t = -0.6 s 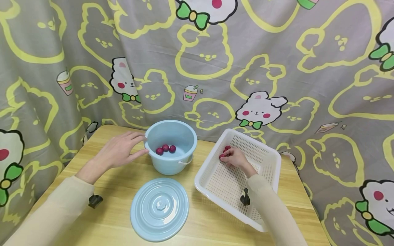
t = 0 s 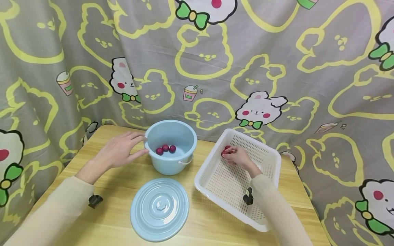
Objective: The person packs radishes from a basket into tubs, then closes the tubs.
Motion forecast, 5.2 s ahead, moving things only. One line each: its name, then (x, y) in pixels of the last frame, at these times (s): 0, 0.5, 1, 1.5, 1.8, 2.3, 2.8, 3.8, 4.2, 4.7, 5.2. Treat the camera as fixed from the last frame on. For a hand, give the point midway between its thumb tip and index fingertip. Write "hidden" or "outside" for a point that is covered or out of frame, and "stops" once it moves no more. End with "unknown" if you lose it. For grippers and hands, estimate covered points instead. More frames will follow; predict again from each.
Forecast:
small red radish: (224, 154) (224, 150) (222, 147) (219, 144) (213, 140) (200, 133) (188, 132) (173, 136) hidden hidden hidden
right hand: (225, 155) (224, 151) (223, 149) (220, 145) (213, 141) (201, 134) (188, 132) (172, 136) (171, 137) (172, 137) (183, 139)

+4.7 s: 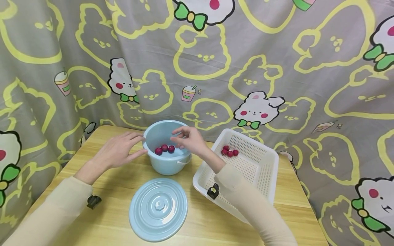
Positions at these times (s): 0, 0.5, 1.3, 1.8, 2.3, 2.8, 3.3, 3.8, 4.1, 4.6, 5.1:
right hand: (171, 137) (182, 139) (218, 138) (230, 140) (235, 144) (238, 149) (237, 151) (236, 153) (236, 154) (236, 154) (237, 149)

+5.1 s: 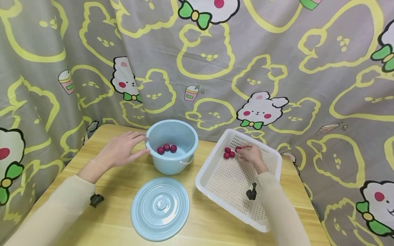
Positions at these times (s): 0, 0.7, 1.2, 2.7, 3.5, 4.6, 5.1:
small red radish: (238, 150) (236, 143) (226, 135) (177, 134) hidden hidden hidden
right hand: (240, 150) (238, 143) (229, 135) (178, 134) (191, 134) (227, 139) (232, 144)

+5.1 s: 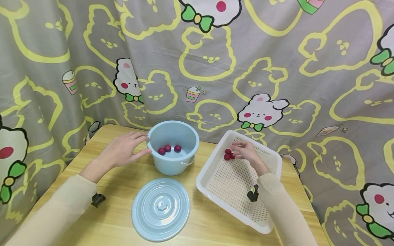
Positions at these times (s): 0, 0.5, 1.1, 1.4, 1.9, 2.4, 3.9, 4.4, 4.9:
small red radish: (233, 156) (233, 156) (233, 156) (233, 156) (233, 156) (235, 154) (210, 141) (193, 136) (182, 135)
right hand: (233, 146) (235, 151) (236, 153) (234, 154) (233, 156) (235, 153) (210, 140) (192, 135) (181, 135)

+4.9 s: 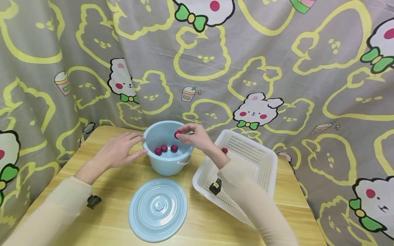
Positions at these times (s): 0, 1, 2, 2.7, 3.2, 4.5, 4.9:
small red radish: (178, 135) (163, 156) hidden hidden hidden hidden hidden
right hand: (177, 134) (172, 136) (201, 134) (222, 141) (227, 147) (225, 156) (223, 156)

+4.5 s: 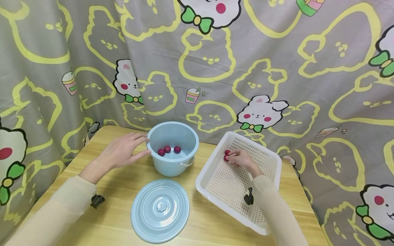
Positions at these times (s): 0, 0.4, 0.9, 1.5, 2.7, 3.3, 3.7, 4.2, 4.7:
small red radish: (227, 158) (225, 157) (225, 158) (228, 156) (219, 142) (201, 137) (188, 137) (178, 138) (170, 157)
right hand: (228, 157) (226, 158) (226, 158) (229, 155) (220, 143) (202, 137) (188, 137) (178, 139) (176, 140)

